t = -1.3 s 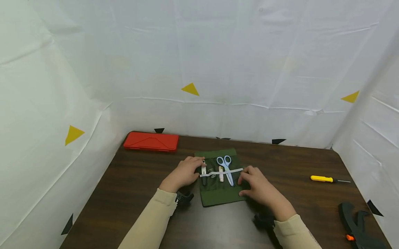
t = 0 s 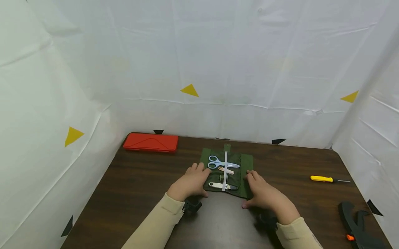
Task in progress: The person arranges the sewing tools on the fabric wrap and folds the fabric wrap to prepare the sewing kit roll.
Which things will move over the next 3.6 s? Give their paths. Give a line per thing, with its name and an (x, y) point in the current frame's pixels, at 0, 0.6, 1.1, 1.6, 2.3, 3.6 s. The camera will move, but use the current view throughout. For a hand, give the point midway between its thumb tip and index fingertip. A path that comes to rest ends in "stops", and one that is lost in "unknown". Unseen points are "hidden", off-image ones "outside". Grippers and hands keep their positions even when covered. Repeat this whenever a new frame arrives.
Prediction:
left hand: (210, 182) (208, 184) (206, 178) (205, 173) (201, 169) unknown
right hand: (242, 187) (247, 183) (246, 186) (249, 179) (246, 172) unknown

